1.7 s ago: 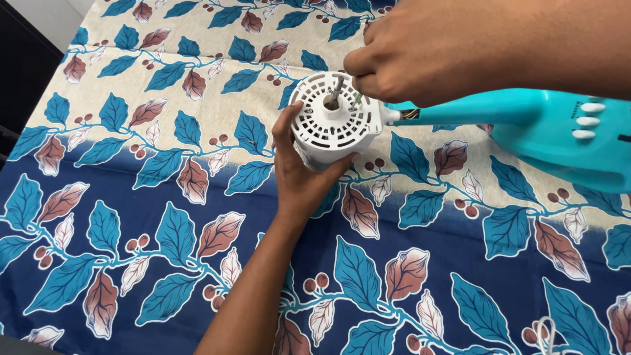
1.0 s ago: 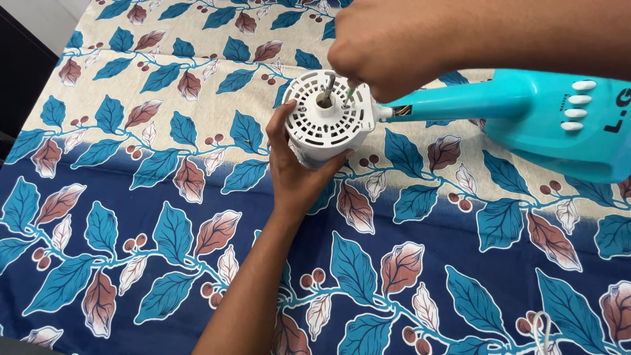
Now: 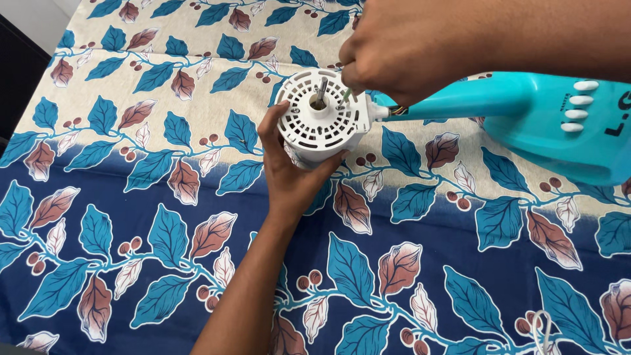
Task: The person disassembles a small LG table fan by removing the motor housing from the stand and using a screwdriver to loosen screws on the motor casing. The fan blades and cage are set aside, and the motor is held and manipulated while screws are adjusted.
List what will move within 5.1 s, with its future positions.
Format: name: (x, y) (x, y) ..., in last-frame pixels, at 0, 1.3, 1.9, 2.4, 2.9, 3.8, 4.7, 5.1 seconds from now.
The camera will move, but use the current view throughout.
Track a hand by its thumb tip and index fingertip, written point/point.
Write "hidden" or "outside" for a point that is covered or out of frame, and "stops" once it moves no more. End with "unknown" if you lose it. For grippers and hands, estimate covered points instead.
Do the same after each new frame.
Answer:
green screwdriver: (348, 93) (351, 88) (346, 89) (341, 89) (343, 92) (356, 88) (360, 81) (356, 83)
right hand: (386, 76)/(367, 70) (370, 79)/(361, 72) (387, 85)/(371, 73) (374, 90)/(371, 74) (378, 78)/(362, 67) (373, 88)/(361, 72) (377, 88)/(363, 64) (379, 79)/(370, 62)

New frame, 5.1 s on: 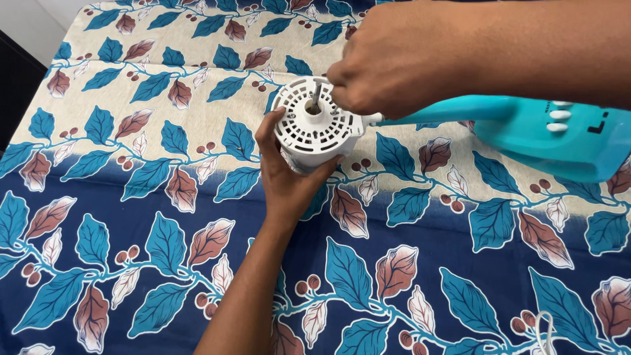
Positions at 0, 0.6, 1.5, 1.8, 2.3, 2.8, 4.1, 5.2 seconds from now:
green screwdriver: (353, 94) (347, 97) (355, 95) (352, 97) (347, 101) (348, 103) (343, 104) (386, 179)
right hand: (374, 91)/(367, 74) (363, 95)/(354, 85) (371, 97)/(361, 79) (376, 90)/(359, 76) (352, 93)/(377, 91) (384, 80)/(357, 71) (370, 91)/(368, 77) (375, 184)/(385, 176)

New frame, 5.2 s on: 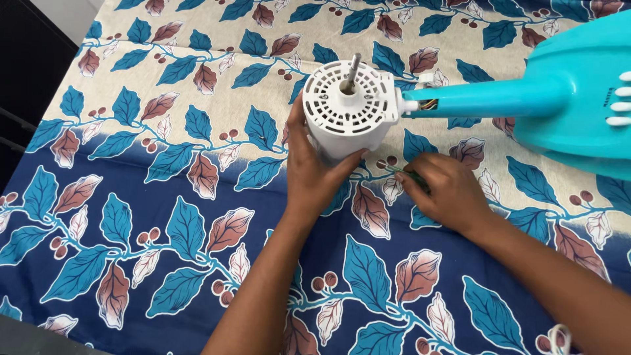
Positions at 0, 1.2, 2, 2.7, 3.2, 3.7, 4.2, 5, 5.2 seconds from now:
teal table fan with white motor housing: (347, 106) (350, 107) (350, 107) (350, 107) (350, 107) (350, 107) (350, 107) (355, 117) (359, 132)
green screwdriver: (410, 177) (420, 176) (419, 178) (436, 180) (441, 180) (433, 183) (438, 183) (429, 180) (425, 174)
small metal screw: hidden (259, 133) (260, 125) (412, 169) (406, 168) (414, 173) (416, 172) (413, 174) (407, 166)
left hand: (365, 154)/(301, 94) (263, 141)/(263, 127) (267, 124)/(261, 121) (410, 174)/(405, 168) (402, 169)/(402, 166) (395, 173)/(385, 157) (349, 145)/(277, 108) (375, 161)/(313, 95) (378, 166)/(320, 96)
right hand: (397, 181)/(409, 173) (406, 182)/(411, 172) (405, 182)/(410, 169) (414, 179)/(420, 162) (415, 174)/(417, 166) (415, 180)/(422, 169) (415, 178)/(424, 172) (413, 179)/(422, 172) (409, 173)/(417, 163)

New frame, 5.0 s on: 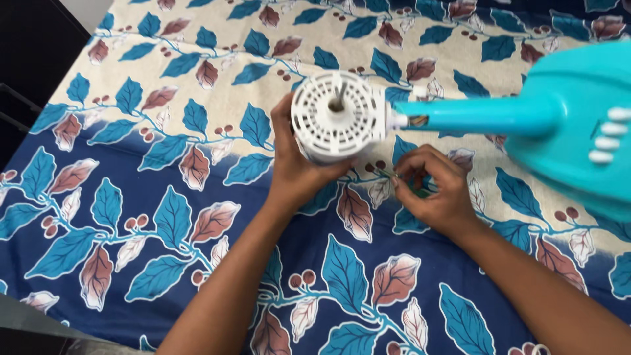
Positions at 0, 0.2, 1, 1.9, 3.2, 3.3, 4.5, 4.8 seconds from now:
teal table fan with white motor housing: (337, 117) (341, 132) (340, 122) stops
small metal screw: (395, 177) (390, 168) (396, 167) hidden hidden hidden hidden (341, 145)
left hand: (357, 161)/(298, 93) (360, 167)/(304, 94) (357, 162)/(311, 86) stops
right hand: (395, 182)/(404, 175) (393, 176)/(400, 167) (394, 173)/(401, 163) (342, 148)/(339, 133) (337, 154)/(340, 138) (338, 152)/(342, 138) (340, 160)/(347, 146) (347, 157)/(352, 144)

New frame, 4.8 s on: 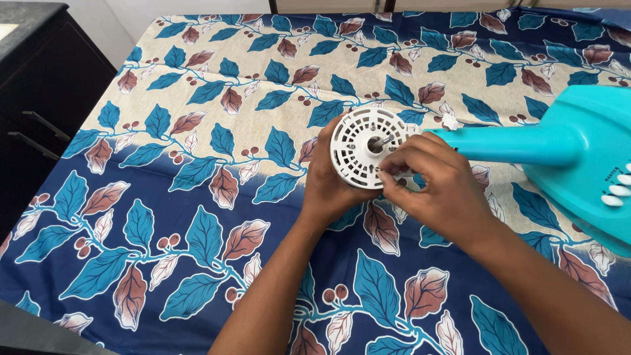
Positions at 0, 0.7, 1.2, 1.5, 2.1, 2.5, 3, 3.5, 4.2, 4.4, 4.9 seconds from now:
green screwdriver: hidden hidden hidden hidden hidden (435, 206) (435, 206) (445, 122) (408, 125) stops
small metal screw: (378, 170) (374, 170) (374, 170) (375, 172) (371, 165) (368, 161) stops
right hand: (382, 181)/(387, 169) (378, 182)/(383, 170) (379, 182)/(381, 167) (378, 186)/(380, 165) (380, 193)/(375, 168) (436, 188)/(429, 169) (453, 212)/(448, 199) (471, 109)/(477, 95) (431, 114)/(437, 96) (428, 117)/(434, 99) (430, 122)/(436, 103)

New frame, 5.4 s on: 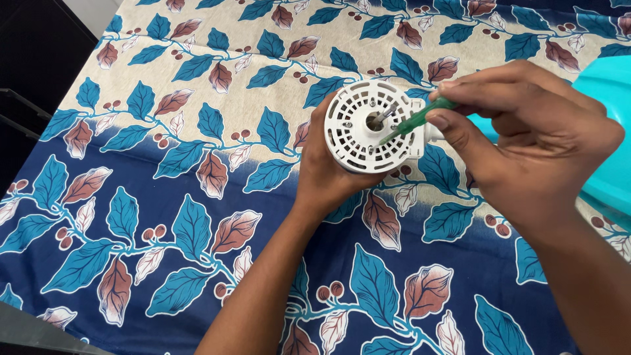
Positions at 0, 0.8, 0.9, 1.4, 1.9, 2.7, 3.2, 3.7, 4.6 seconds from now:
green screwdriver: (417, 119) (398, 144) (402, 143) (402, 141) (409, 132) (402, 141) (401, 151) (403, 133) (403, 127)
right hand: (437, 110)/(450, 86) (400, 151)/(413, 125) (405, 152)/(422, 125) (410, 152)/(429, 133) (421, 129)/(430, 107) (407, 142)/(424, 116) (400, 157)/(425, 132) (426, 130)/(422, 108) (417, 116)/(421, 102)

